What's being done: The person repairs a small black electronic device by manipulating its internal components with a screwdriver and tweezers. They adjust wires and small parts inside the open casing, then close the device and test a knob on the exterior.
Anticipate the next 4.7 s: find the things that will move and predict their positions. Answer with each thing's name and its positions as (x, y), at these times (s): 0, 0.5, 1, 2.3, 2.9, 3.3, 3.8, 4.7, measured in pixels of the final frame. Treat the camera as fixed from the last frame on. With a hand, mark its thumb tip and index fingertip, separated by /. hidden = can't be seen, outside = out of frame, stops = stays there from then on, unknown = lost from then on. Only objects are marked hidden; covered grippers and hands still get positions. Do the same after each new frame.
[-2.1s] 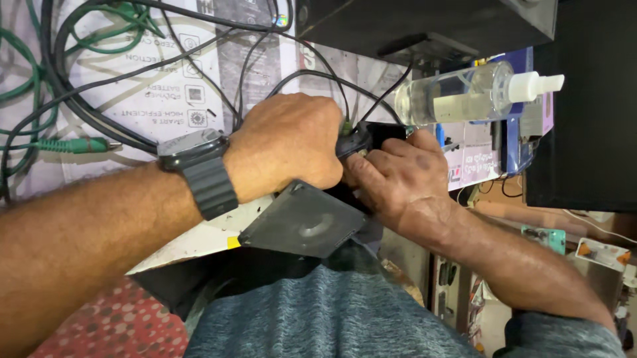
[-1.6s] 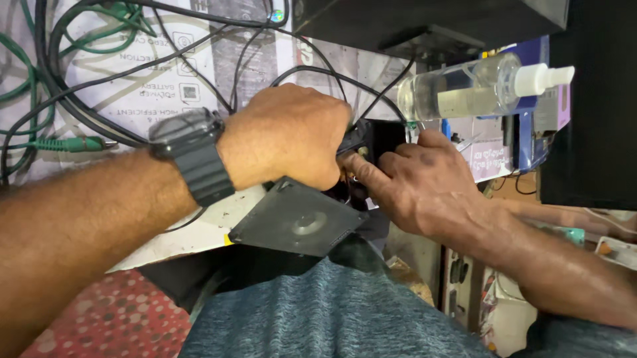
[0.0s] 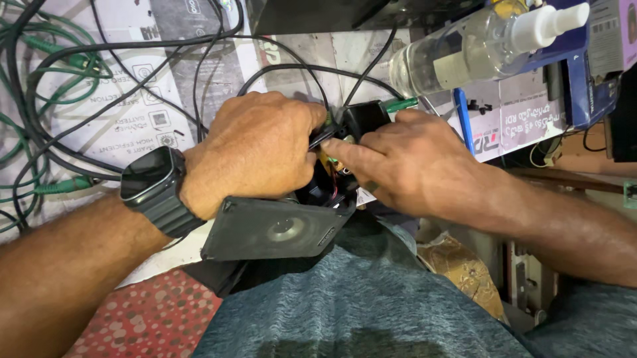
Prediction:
small black speaker with open casing: (318, 185) (315, 182) (301, 175) (312, 179) stops
green screwdriver: (400, 105) (400, 105) (400, 105) (429, 205) (367, 165) (362, 159) (367, 160) (373, 153)
left hand: (308, 156)/(308, 135) (303, 154)/(309, 129) (300, 155)/(297, 126) (300, 152)/(307, 130) (301, 151)/(308, 135) stops
right hand: (359, 168)/(334, 142) (513, 168)/(475, 166) (435, 137)/(427, 118) (407, 200)/(401, 171) (367, 164)/(404, 151) (364, 160)/(395, 140) (357, 156)/(395, 134) (358, 150)/(409, 126)

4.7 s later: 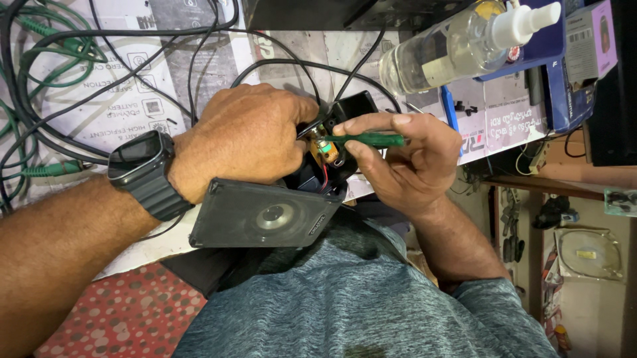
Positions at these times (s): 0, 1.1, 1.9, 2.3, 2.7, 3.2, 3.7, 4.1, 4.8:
green screwdriver: (365, 139) (356, 134) (360, 136) (366, 138) (367, 137) (367, 135) (362, 137) (357, 140) (338, 143)
right hand: (354, 142)/(400, 114) (359, 140)/(386, 109) (358, 138)/(386, 102) (356, 145)/(385, 114) (353, 143)/(379, 114) (361, 142)/(394, 108) (357, 140)/(383, 109) (349, 143)/(377, 119) (332, 156)/(354, 132)

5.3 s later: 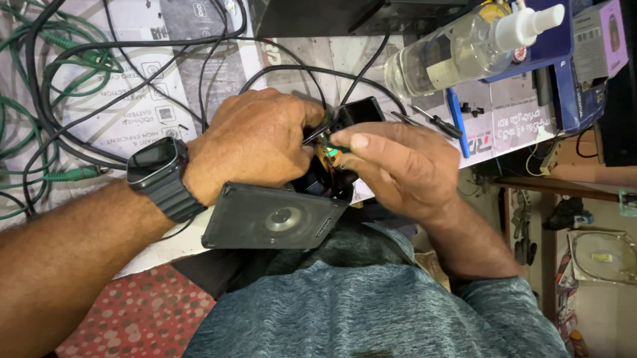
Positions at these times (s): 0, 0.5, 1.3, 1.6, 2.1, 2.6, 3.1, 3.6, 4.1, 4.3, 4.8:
small black speaker with open casing: (318, 176) (317, 177) (315, 177) (313, 177) (314, 169) (310, 172) (316, 180) (317, 180) (309, 178) (304, 175) (290, 183)
green screwdriver: (339, 148) hidden hidden hidden hidden (477, 135) (422, 127) (418, 108) stops
left hand: (305, 152)/(315, 134) (302, 154)/(317, 133) (300, 153)/(312, 134) (301, 152)/(314, 129) (300, 145)/(317, 125) (309, 160)/(313, 129) (317, 180)/(320, 155) (323, 177)/(322, 159) (318, 171)/(317, 158) (311, 169)/(312, 161) (297, 179)/(303, 148)
right hand: (344, 156)/(356, 132) (353, 153)/(352, 143) (349, 150)/(343, 138) (348, 150)/(343, 141) (349, 137)/(357, 125) (476, 150)/(513, 141) (424, 138)/(437, 136) (402, 172)/(422, 146) (383, 174)/(404, 147) (392, 170)/(409, 152) (442, 130)/(452, 119)

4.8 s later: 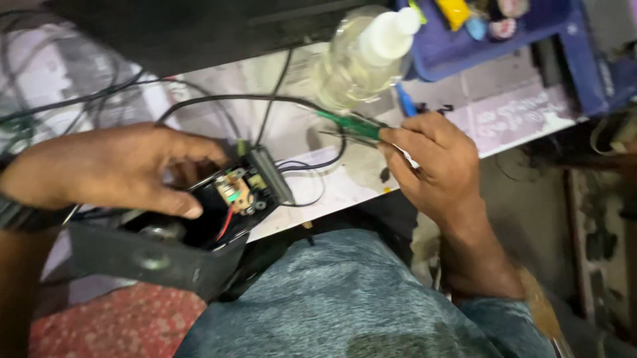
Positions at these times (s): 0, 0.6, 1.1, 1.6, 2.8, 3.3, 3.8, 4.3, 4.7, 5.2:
metal tweezers: (363, 141) (354, 134) (369, 205) (328, 173) (292, 179) (296, 174) stops
left hand: (205, 217)/(233, 177) (222, 201)/(247, 164) (216, 199)/(239, 170) (215, 207)/(228, 184) (218, 204)/(232, 173) (220, 202)/(234, 172) (222, 204)/(230, 175) stops
right hand: (383, 146)/(385, 134) (370, 144)/(372, 136) (339, 207)/(341, 187) (306, 188)/(297, 176) (272, 183)/(279, 176) (275, 176)/(283, 175) (278, 173)/(286, 173) (275, 170)/(284, 170) (277, 167)/(284, 167) (277, 174)/(285, 172)

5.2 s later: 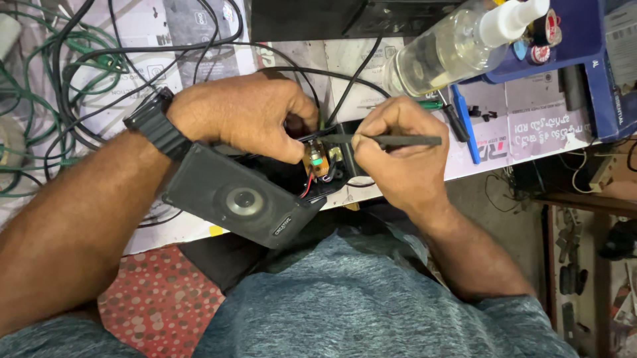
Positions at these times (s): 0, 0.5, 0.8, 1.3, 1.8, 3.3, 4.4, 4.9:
metal tweezers: (380, 140) (384, 151) (380, 151) (381, 148) (379, 146) (381, 155) (378, 148) (377, 139)
left hand: (306, 164)/(307, 141) (299, 162)/(304, 141) (298, 163)/(306, 140) (303, 165)/(309, 143) (305, 165)/(311, 141) (301, 162)/(308, 144) (297, 162)/(308, 144) (292, 157)/(303, 144)
right hand: (360, 138)/(373, 136) (361, 147)/(377, 145) (359, 147)/(373, 144) (362, 142)/(376, 143) (361, 140)/(375, 140) (362, 151)/(377, 149) (362, 142)/(374, 143) (362, 134)/(370, 134)

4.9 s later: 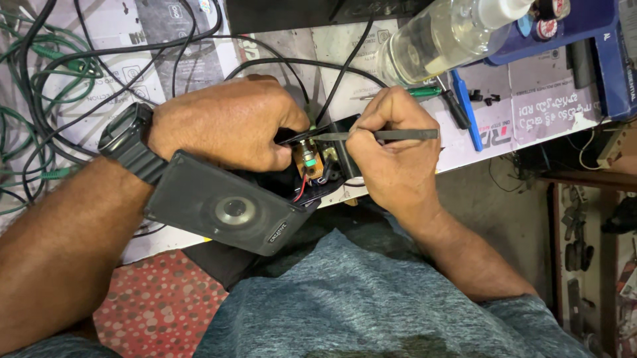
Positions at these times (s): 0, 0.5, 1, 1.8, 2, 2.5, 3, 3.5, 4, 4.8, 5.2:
metal tweezers: (375, 135) (377, 132) (406, 159) (378, 179) (377, 179) (380, 182) stops
left hand: (286, 158)/(298, 144) (289, 156)/(296, 143) (285, 157)/(296, 147) (284, 164)/(289, 154) (285, 163)/(289, 154) (292, 166)/(304, 152) (296, 170)/(307, 154) (296, 170)/(312, 151) (295, 169)/(312, 151) (295, 168)/(304, 154) (292, 162)/(301, 154)
right hand: (358, 130)/(368, 131) (357, 128)/(369, 129) (387, 165)/(406, 152) (355, 177)/(381, 172) (356, 175)/(380, 170) (359, 176)/(385, 173) (359, 177)/(385, 174) (358, 177)/(382, 176) stops

